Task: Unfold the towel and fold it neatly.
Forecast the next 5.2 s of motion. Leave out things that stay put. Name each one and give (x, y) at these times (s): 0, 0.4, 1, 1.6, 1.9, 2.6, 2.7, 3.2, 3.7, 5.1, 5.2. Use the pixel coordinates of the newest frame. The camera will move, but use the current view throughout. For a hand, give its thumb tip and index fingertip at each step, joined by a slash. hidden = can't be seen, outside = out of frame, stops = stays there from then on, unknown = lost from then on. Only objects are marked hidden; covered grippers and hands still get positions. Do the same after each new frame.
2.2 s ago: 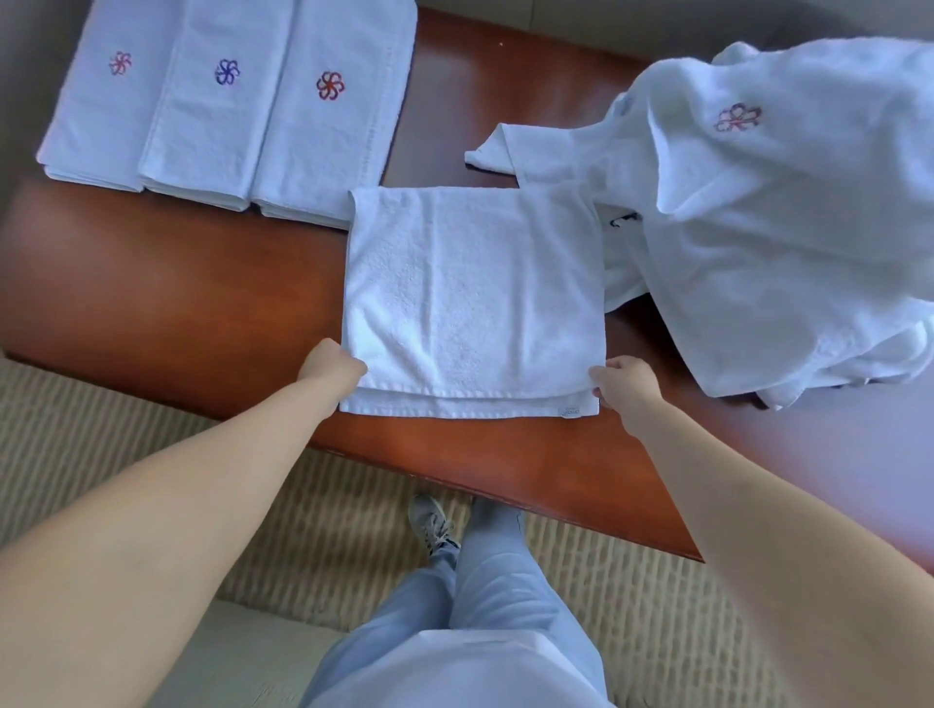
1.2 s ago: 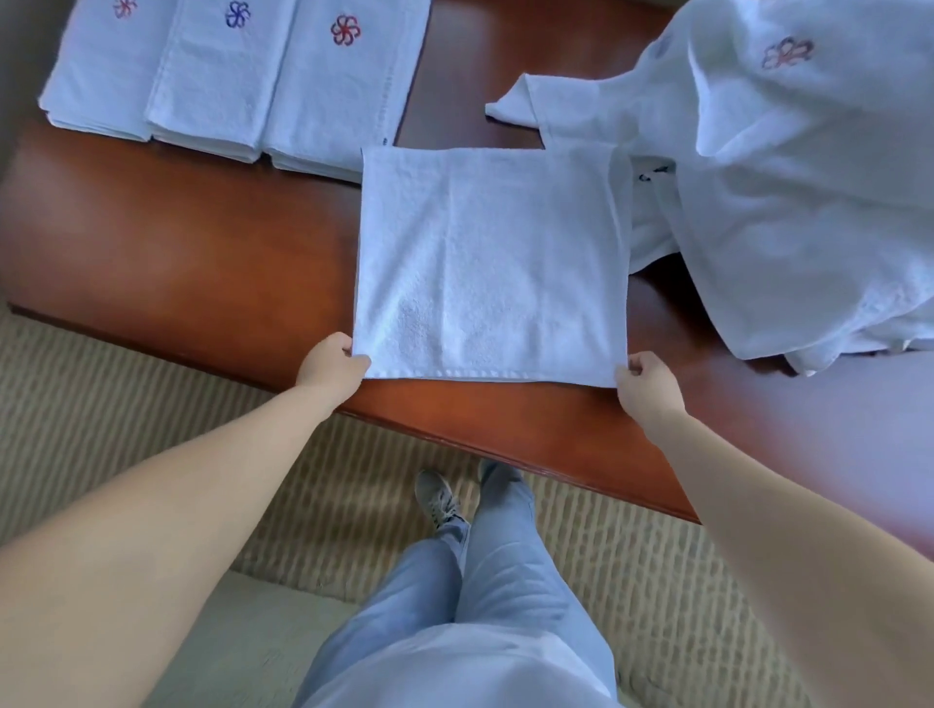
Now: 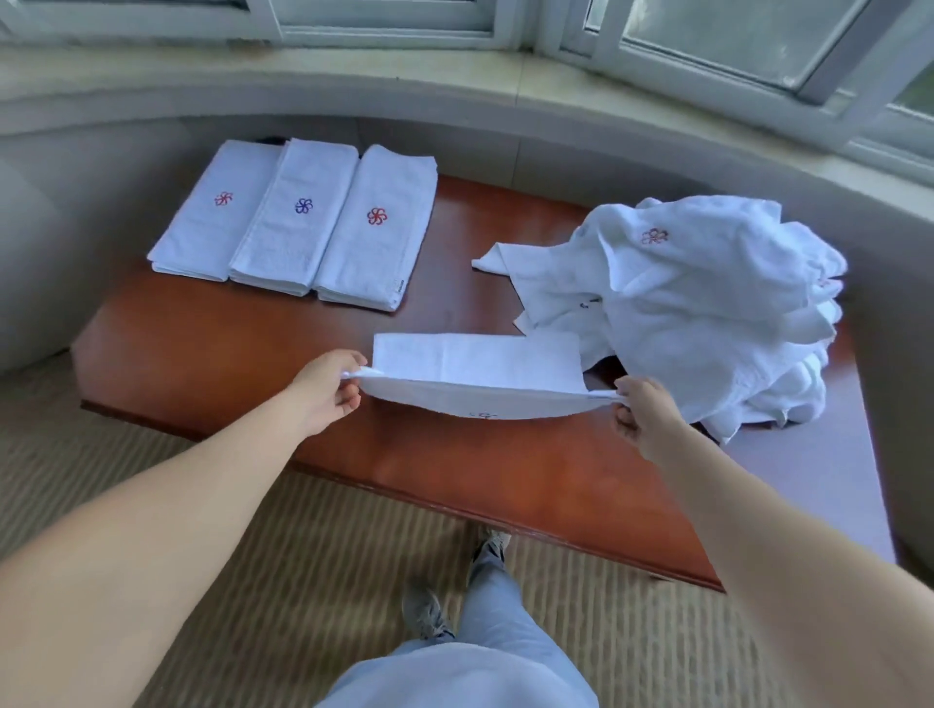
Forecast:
white towel with red flower: (479, 382) (474, 364) (472, 371) (466, 396) (467, 379) (467, 382) (467, 382) (466, 383) (478, 386) (356, 292) (308, 284)
left hand: (355, 375)/(363, 364) (334, 250)/(339, 242) (367, 415)/(363, 415) (360, 405)/(363, 406) (366, 348)/(372, 354) (422, 376)/(429, 362) (408, 378)/(406, 359) (437, 412)/(445, 411) (523, 361)/(526, 334) (314, 220)/(311, 208) (258, 211)/(246, 196)
right hand: (618, 393)/(619, 389) (642, 270)/(639, 269) (605, 424)/(590, 418) (579, 403)/(573, 406) (573, 353)/(564, 358) (531, 369)/(520, 350) (542, 369)/(534, 347) (557, 414)/(547, 404) (563, 405)/(577, 410) (412, 224)/(415, 216) (358, 205)/(362, 194)

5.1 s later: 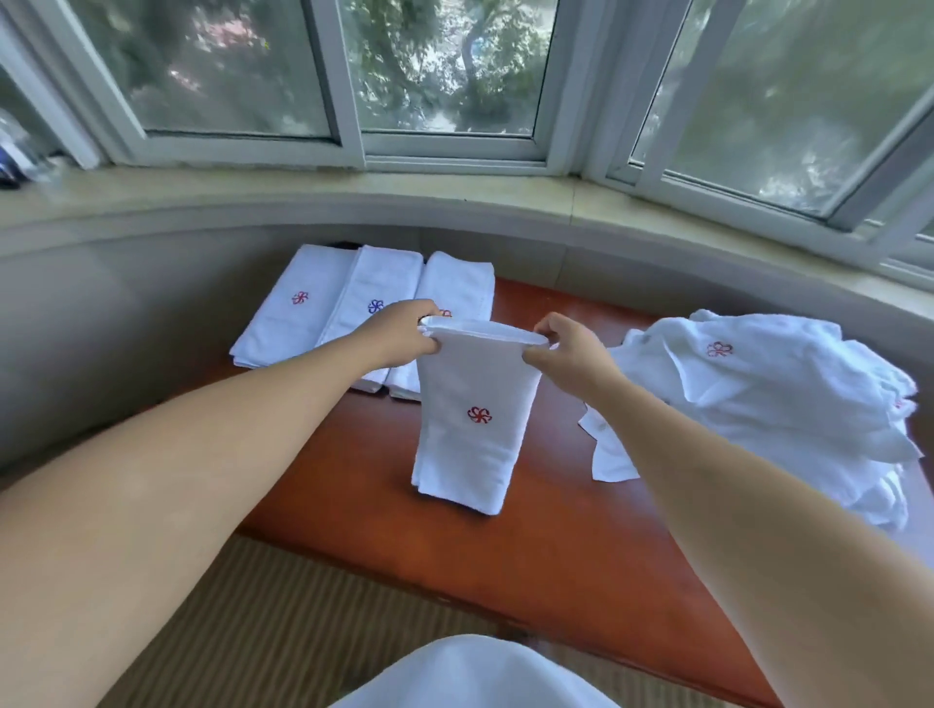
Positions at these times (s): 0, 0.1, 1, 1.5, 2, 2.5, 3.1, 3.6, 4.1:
white towel with red flower: (474, 415) (448, 406) (234, 327) (247, 295) (297, 284) (322, 308) (318, 304) (311, 316) (309, 303)
left hand: (435, 346)/(435, 336) (392, 341)/(385, 330) (115, 226)/(116, 217) (155, 207)/(155, 202) (247, 190)/(247, 187) (285, 222)/(285, 216) (268, 322)/(272, 325) (246, 343)/(245, 344) (256, 360)/(275, 331)
right hand: (533, 356)/(535, 348) (494, 343)/(494, 332) (230, 234)/(239, 229) (243, 220)/(251, 212) (306, 204)/(317, 203) (334, 232)/(352, 226) (306, 323)/(310, 325) (296, 346)/(311, 348) (274, 362)/(285, 337)

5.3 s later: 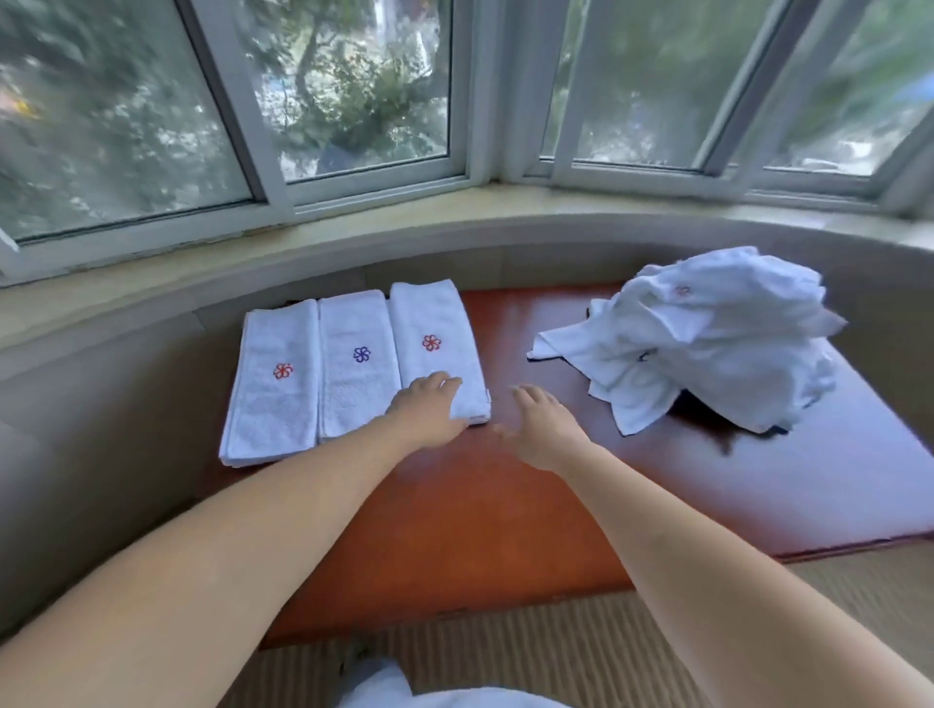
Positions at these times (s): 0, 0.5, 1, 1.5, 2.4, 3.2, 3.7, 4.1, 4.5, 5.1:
white towel with red flower: (722, 299) (722, 299) (722, 299) (722, 299) (753, 276) (760, 273) (769, 249) (811, 195) (745, 312) (727, 369)
left hand: (465, 420)/(457, 376) (658, 384)/(655, 346) (695, 338)/(692, 336) (703, 315)/(702, 319) (732, 266)/(722, 286) (778, 252)/(765, 258) (777, 183)/(782, 191) (877, 75)/(892, 81) (728, 219)/(707, 246) (676, 363)/(682, 366)
right hand: (498, 426)/(512, 387) (698, 392)/(710, 361) (753, 359)/(750, 348) (764, 318)/(750, 311) (777, 313)/(777, 306) (789, 238)/(792, 234) (817, 211)/(780, 230) (772, 277)/(770, 262) (801, 224)/(750, 247) (774, 306)/(762, 315)

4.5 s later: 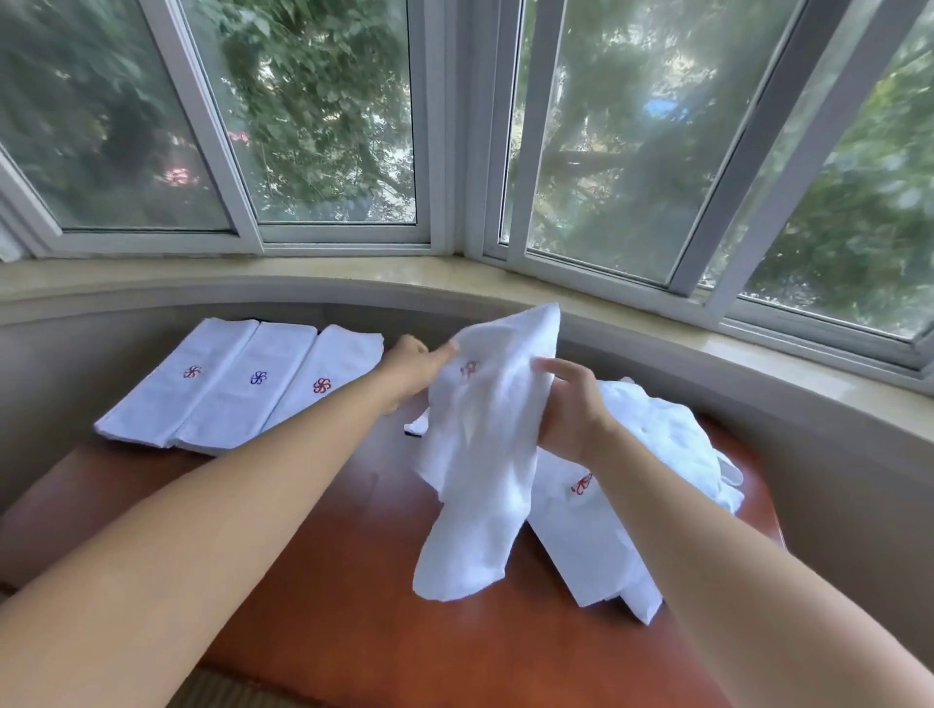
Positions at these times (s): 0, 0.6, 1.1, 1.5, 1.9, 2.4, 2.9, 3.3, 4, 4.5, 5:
white towel with red flower: (482, 445) (483, 506) (478, 570) (469, 546) (453, 560) (400, 472) (384, 458) (393, 460) (408, 483) (384, 471) (372, 459)
left hand: (458, 339)/(434, 361) (391, 475)/(397, 481) (384, 632)/(379, 626) (344, 555)/(350, 548) (316, 520)/(322, 516) (265, 521)/(285, 508) (266, 451)/(268, 434) (246, 465)/(260, 457) (253, 430)/(262, 421) (276, 452)/(281, 447) (229, 410)/(235, 392)
right hand: (529, 364)/(497, 375) (554, 453)/(551, 459) (585, 610)/(581, 617) (548, 527)/(540, 522) (508, 506)/(499, 504) (509, 466)/(508, 464) (496, 418)/(485, 400) (529, 431)/(493, 419) (486, 400)/(486, 396) (498, 403)/(491, 400) (495, 395)/(489, 377)

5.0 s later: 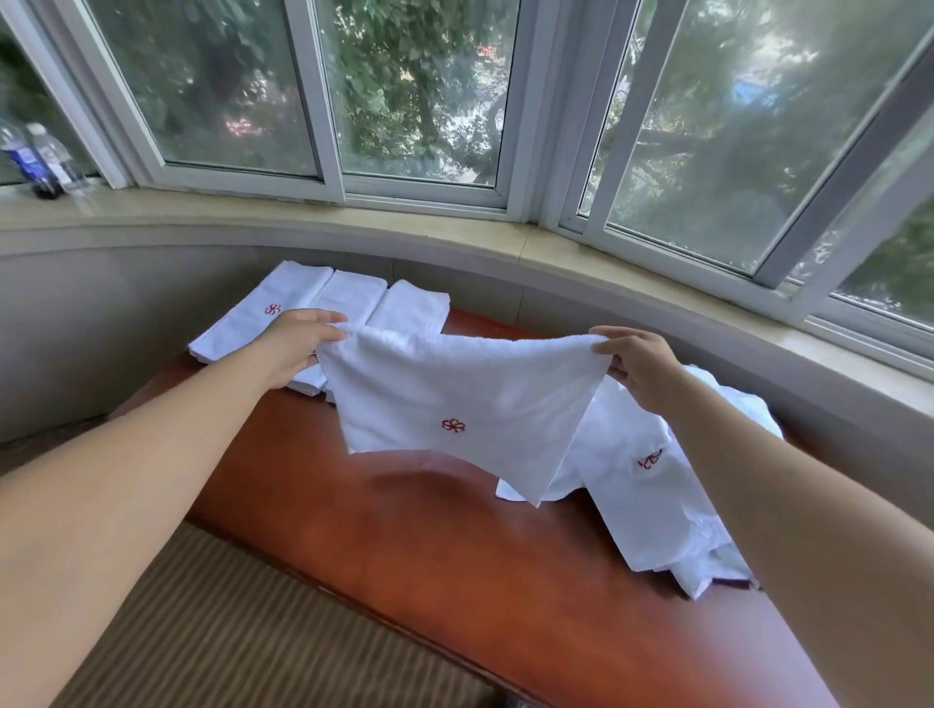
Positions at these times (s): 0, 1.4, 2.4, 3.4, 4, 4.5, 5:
white towel with red flower: (460, 401) (453, 468) (457, 460) (458, 473) (458, 473) (461, 449) (449, 522)
left hand: (346, 335)/(350, 321) (368, 407)/(350, 376) (362, 485)/(360, 482) (358, 549)/(347, 540) (361, 541)/(361, 542) (352, 430)/(360, 424) (322, 421)/(337, 424)
right hand: (593, 353)/(588, 336) (544, 421)/(561, 389) (539, 481)/(545, 479) (550, 560)/(558, 553) (546, 545)/(551, 546) (577, 447)/(575, 450) (595, 444)/(596, 451)

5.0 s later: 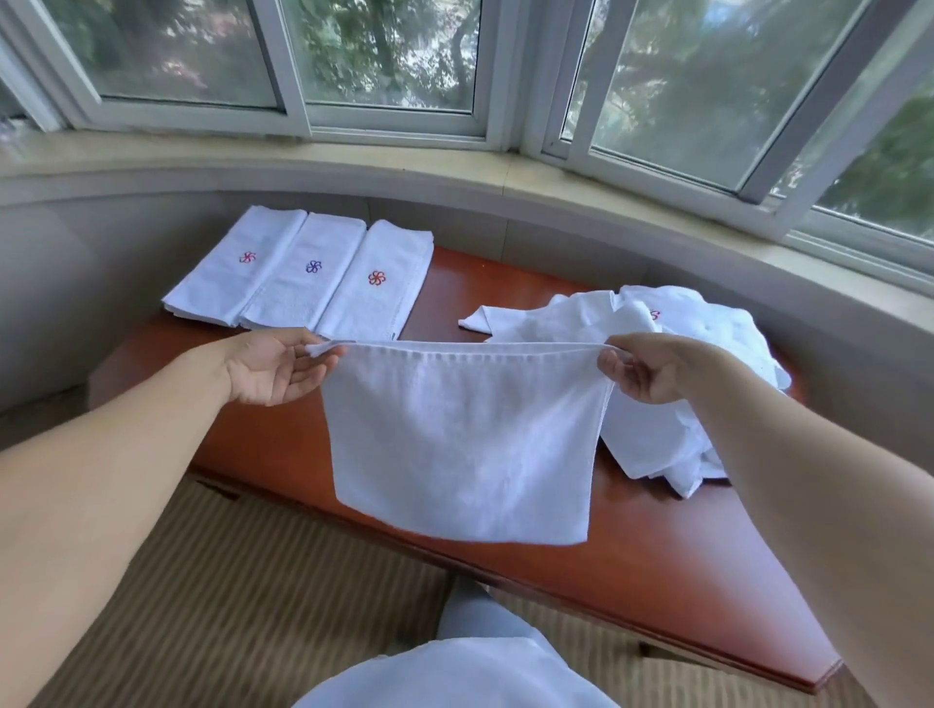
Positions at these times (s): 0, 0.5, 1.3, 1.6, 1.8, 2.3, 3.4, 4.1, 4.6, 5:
white towel with red flower: (464, 438) (451, 418) (448, 439) (446, 443) (446, 445) (446, 443) (464, 451) (461, 418) (421, 369) (318, 356)
left hand: (327, 350)/(341, 355) (351, 361)/(359, 352) (342, 462)/(355, 461) (341, 482)/(352, 483) (348, 480)/(353, 487) (416, 437)/(412, 414) (515, 420)/(519, 395) (510, 379)/(508, 373) (411, 309)/(413, 301) (268, 293)/(258, 289)
right hand: (599, 355)/(601, 361) (539, 353)/(536, 351) (543, 456)/(545, 457) (547, 469)/(546, 470) (542, 474)/(544, 476) (466, 436)/(468, 414) (537, 451)/(548, 447) (535, 433)/(537, 428) (487, 334)/(483, 331) (374, 297)/(367, 294)

